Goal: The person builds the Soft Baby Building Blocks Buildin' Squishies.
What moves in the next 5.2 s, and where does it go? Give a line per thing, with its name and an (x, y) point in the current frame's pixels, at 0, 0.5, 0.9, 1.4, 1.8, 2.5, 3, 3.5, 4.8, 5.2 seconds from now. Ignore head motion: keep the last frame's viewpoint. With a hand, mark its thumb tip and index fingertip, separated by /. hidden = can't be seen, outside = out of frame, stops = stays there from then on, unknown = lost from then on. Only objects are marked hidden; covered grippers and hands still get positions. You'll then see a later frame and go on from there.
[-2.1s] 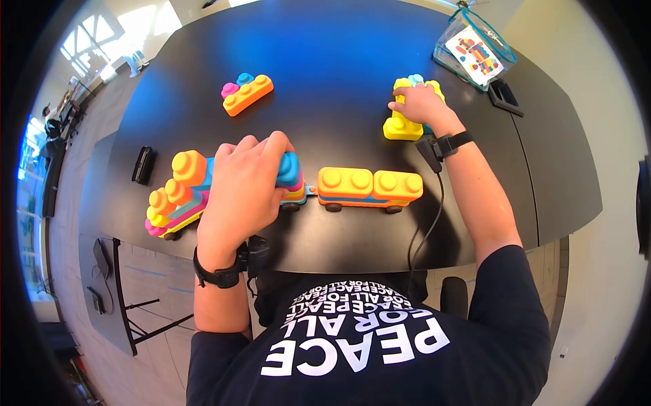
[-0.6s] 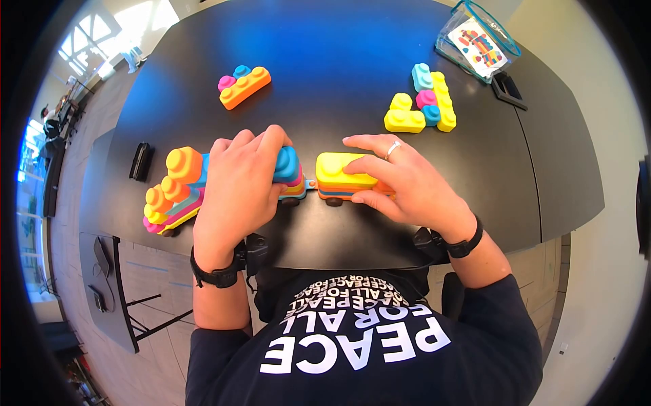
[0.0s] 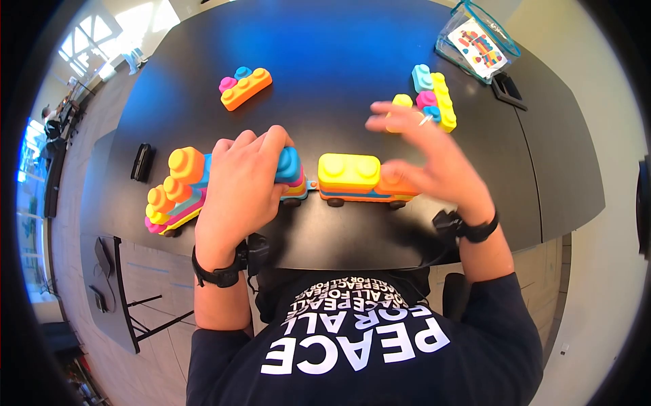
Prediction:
yellow single-stud block: (402, 100) (399, 103) (403, 99) (397, 171) stops
blue single-stud block: (432, 113) (432, 113) (432, 113) (432, 113) (432, 113) (432, 113) (431, 114) (441, 119) (428, 171) (423, 172)
right hand: (382, 164)/(377, 124) (399, 105)/(393, 97) (406, 108)/(403, 86) (401, 184)/(388, 157) (395, 186)/(382, 160) (381, 201)/(374, 164) (433, 124)/(431, 100) (437, 135)/(440, 113) (401, 176)/(394, 153) (396, 173)/(391, 155)

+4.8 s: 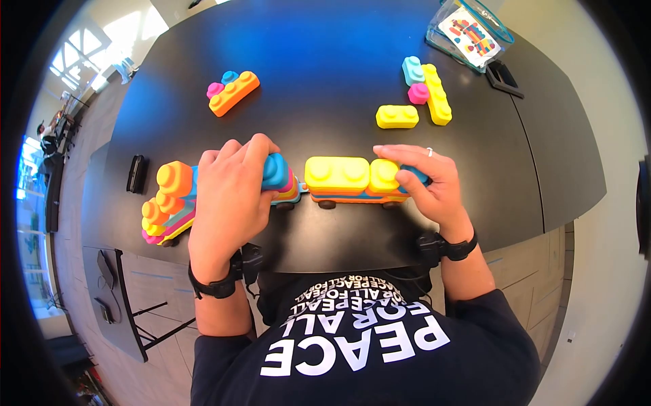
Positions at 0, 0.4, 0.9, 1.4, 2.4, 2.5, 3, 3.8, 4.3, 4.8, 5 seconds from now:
blue single-stud block: (413, 177) (409, 177) (409, 194) stops
long yellow four-stud block: (437, 94) (437, 94) (435, 93) (448, 78) (361, 167) (361, 167) (360, 167) (380, 187) stops
light blue two-stud block: (413, 71) (413, 71) (413, 71) (413, 71) (413, 71) (413, 71) (413, 71) (412, 70) (410, 117) (384, 165) (384, 164)
left hand: (268, 189)/(272, 155) (267, 189)/(272, 155) (267, 190)/(270, 156) (267, 190)/(270, 156) (266, 190)/(271, 155) (266, 190)/(271, 155) (266, 189)/(268, 155) (270, 192)/(268, 155) (323, 187)/(324, 122) (352, 187)/(371, 142) (356, 187)/(370, 146)
right hand: (392, 176)/(384, 152) (387, 173)/(381, 154) (426, 106)/(437, 74) (456, 98)/(453, 67) (381, 192)/(371, 174) (379, 190)/(370, 174) (379, 191)/(370, 169) (407, 74)/(415, 69) (434, 134)/(439, 95) (392, 189)/(394, 145) (386, 190)/(391, 151)

